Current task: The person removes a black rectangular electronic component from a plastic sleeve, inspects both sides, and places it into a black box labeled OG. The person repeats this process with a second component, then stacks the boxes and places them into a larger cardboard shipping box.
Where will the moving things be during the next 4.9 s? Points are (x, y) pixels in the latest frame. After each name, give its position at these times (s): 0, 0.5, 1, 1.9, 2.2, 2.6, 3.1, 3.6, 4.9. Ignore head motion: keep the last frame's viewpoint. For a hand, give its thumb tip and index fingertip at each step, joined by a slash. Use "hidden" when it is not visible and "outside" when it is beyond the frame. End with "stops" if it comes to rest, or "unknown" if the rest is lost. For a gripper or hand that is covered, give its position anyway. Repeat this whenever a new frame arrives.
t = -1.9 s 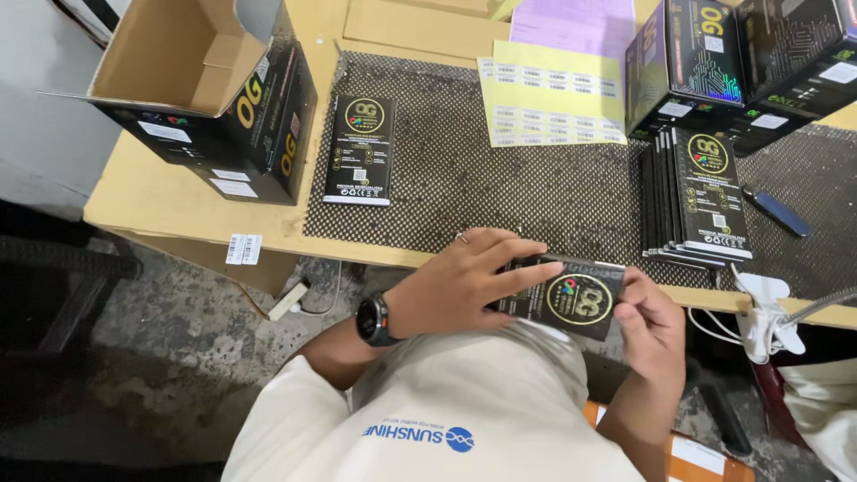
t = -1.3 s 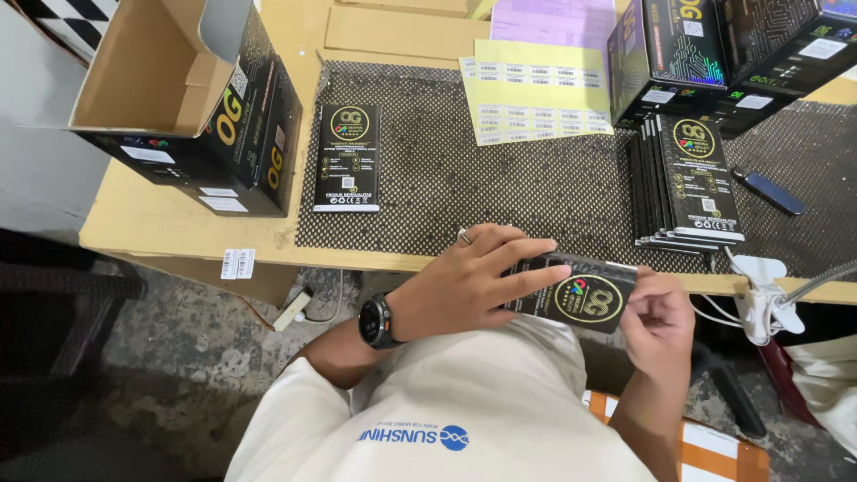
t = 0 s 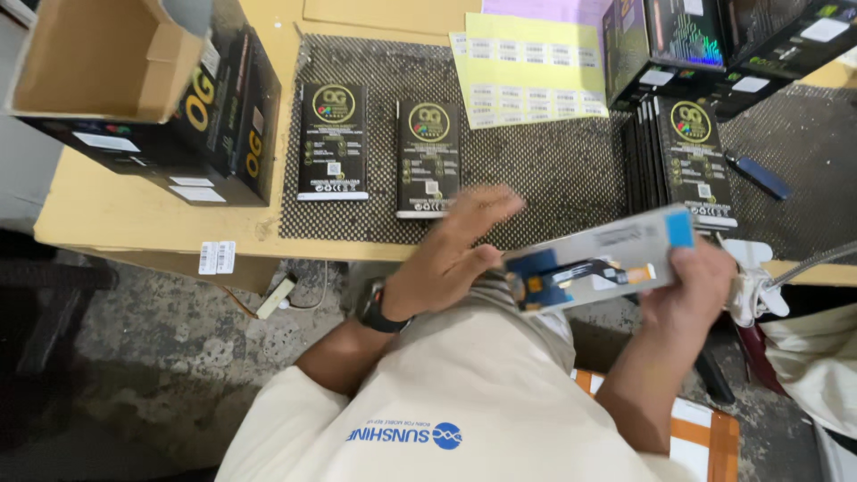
phone screen with flex cable: (603, 260) (582, 153) (532, 116) (492, 118) (482, 113) (491, 129) (516, 145) (520, 148) (608, 182)
left hand: (493, 259)/(524, 212) (495, 240)/(534, 178) (513, 247)/(542, 157) (480, 237)/(527, 178) (473, 236)/(502, 153) (507, 239)/(506, 175) (528, 265)/(528, 198) (532, 271)/(531, 210) (536, 234)/(559, 183)
right hand: (678, 260)/(688, 290) (640, 211)/(578, 207) (539, 277)/(519, 242) (481, 312)/(475, 309) (499, 344)/(533, 316) (518, 300)/(542, 266) (569, 261)/(591, 229) (527, 263)/(585, 188) (561, 263)/(565, 201)

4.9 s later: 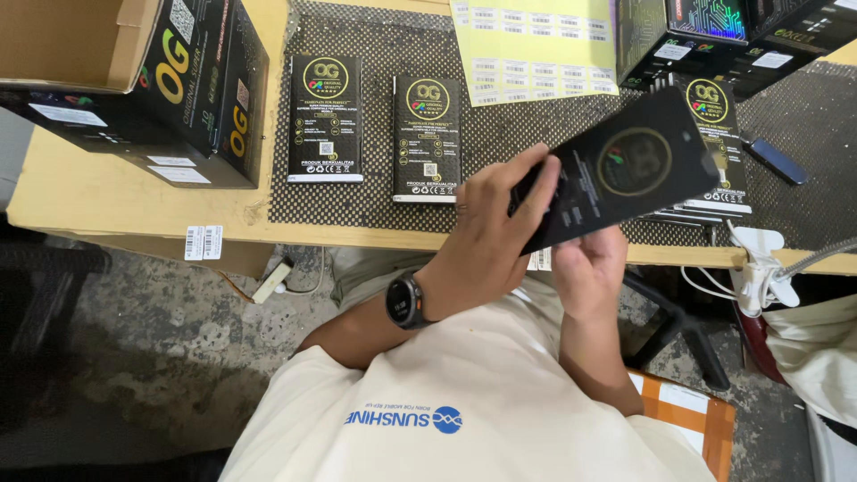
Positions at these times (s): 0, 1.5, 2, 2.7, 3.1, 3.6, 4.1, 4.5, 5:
phone screen with flex cable: (616, 167) (513, 125) (575, 181) (586, 161) (598, 158) (575, 162) (574, 161) (566, 156) (543, 160)
left hand: (538, 224)/(564, 168) (483, 215)/(441, 229) (478, 214)/(466, 222) (485, 172)/(500, 131) (491, 173)/(508, 129) (478, 192)/(491, 173) (486, 200)/(494, 166) (475, 197)/(485, 162) (459, 191)/(467, 159)
right hand: (564, 254)/(569, 188) (529, 328)/(530, 325) (663, 245)/(668, 244) (665, 230)/(661, 232) (680, 228)/(675, 228) (653, 248)/(651, 253) (657, 248)/(661, 252) (655, 254)/(659, 257) (626, 256)/(620, 252)

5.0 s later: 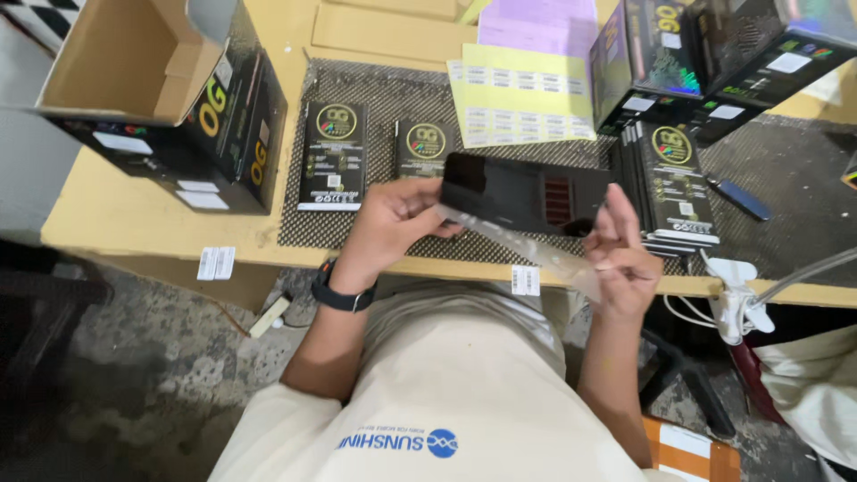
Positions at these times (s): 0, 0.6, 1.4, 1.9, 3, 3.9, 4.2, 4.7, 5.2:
phone screen with flex cable: (526, 194) (496, 195) (494, 198) (495, 201) (493, 209) (504, 234) (506, 240) (500, 247) (504, 252)
left hand: (453, 219)/(460, 192) (428, 221)/(439, 202) (428, 222)/(438, 204) (428, 223)/(437, 204) (427, 230)/(435, 205) (433, 224)/(441, 221) (436, 232)/(446, 225) (444, 237)/(454, 236) (441, 235)/(453, 235)
right hand: (603, 280)/(599, 277) (566, 265)/(566, 263) (566, 261)/(565, 258) (564, 263)/(563, 262) (575, 240)/(580, 239) (581, 241)/(581, 240) (590, 237)/(587, 235) (605, 243)/(610, 252) (600, 314)/(589, 320)

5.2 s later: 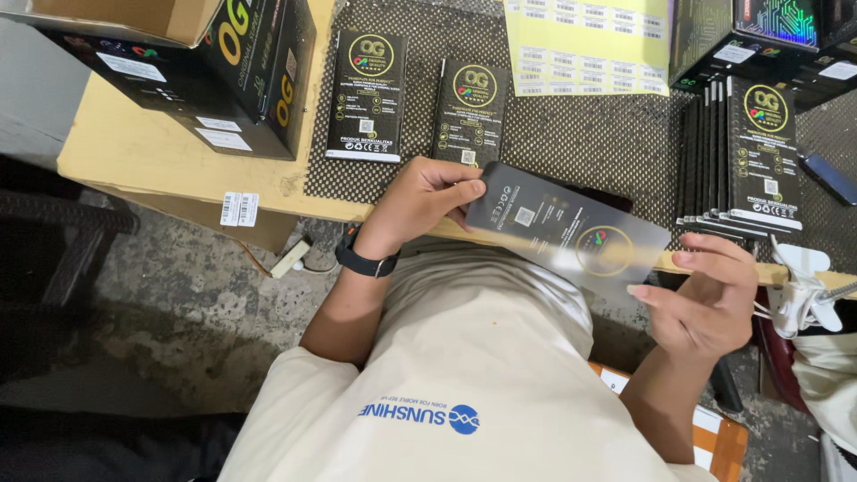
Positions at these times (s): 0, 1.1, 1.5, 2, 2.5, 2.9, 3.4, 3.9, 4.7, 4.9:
phone screen with flex cable: (552, 218) (544, 150) (547, 129) (553, 121) (546, 116) (547, 119) (543, 104) (575, 113) (568, 132) (567, 128)
left hand: (483, 193)/(495, 194) (471, 182)/(484, 167) (468, 185)/(471, 166) (475, 195)/(471, 183) (467, 188)/(464, 176) (469, 191)/(466, 180) (464, 182)/(458, 173) (504, 214)/(486, 210) (513, 226)/(492, 228) (512, 224)/(489, 226)
right hand: (656, 297)/(641, 302) (580, 227)/(593, 159) (581, 208)/(570, 174) (523, 149)/(524, 169) (518, 171)/(526, 144) (536, 128)/(550, 134) (514, 177)/(543, 116) (532, 168)/(528, 178) (573, 159)/(551, 177) (579, 161)/(547, 178)

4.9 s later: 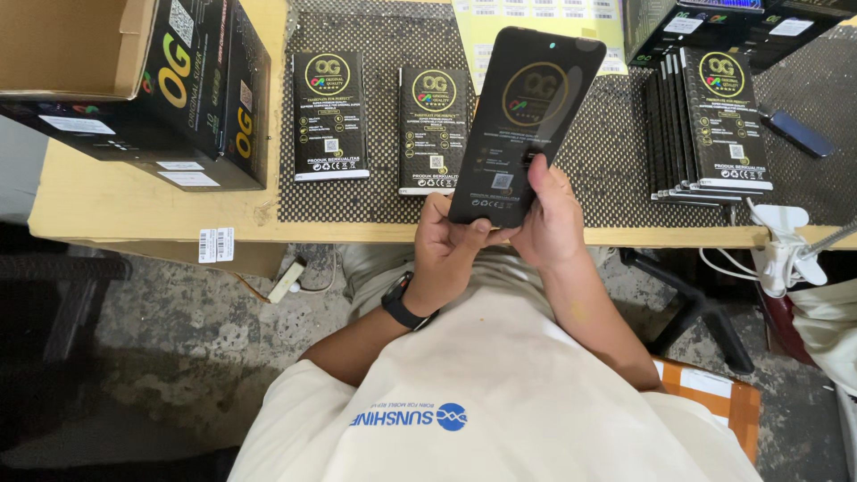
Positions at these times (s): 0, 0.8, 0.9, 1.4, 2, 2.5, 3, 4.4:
phone screen with flex cable: (525, 127) (508, 123) (506, 123) (520, 135) (548, 151) (556, 158) (558, 163) (544, 153)
left hand: (485, 228)/(463, 233) (480, 224)/(462, 225) (479, 226)/(461, 227) (485, 232)/(465, 238) (499, 242)/(476, 245) stops
right hand: (542, 157)/(513, 177) (535, 177)/(518, 187) (537, 173)/(517, 173) (533, 159)/(519, 170) (533, 181)/(531, 163) (546, 176)/(549, 150) (588, 162)/(563, 147) (627, 142)/(562, 123)

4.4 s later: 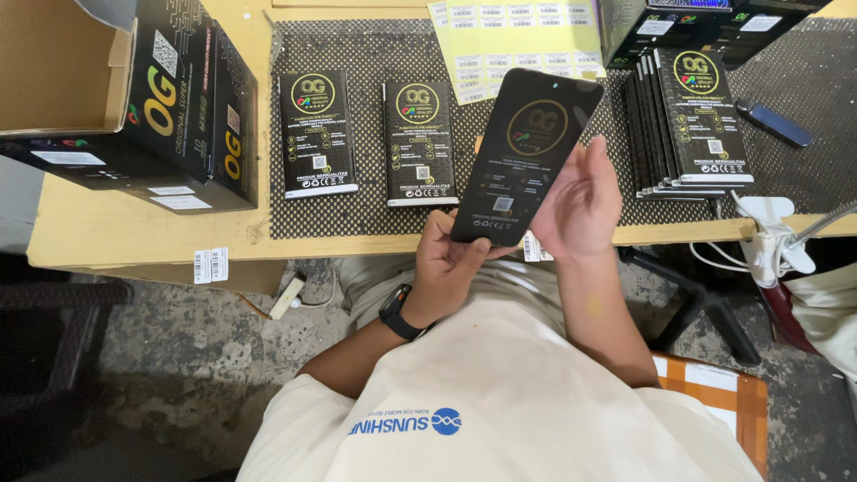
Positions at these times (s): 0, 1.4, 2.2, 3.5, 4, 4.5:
phone screen with flex cable: (525, 158) (510, 140) (506, 133) (513, 131) (460, 137) (436, 139)
left hand: (485, 248)/(465, 250) (476, 242)/(460, 243) (477, 237)/(462, 238) (481, 235)/(466, 217) (465, 214)/(476, 169) (433, 230)/(439, 168)
right hand: (602, 143)/(537, 129) (553, 172)/(514, 172) (502, 219)/(502, 180) (515, 223)/(520, 187) (469, 277)/(478, 227) (588, 275)/(570, 263)

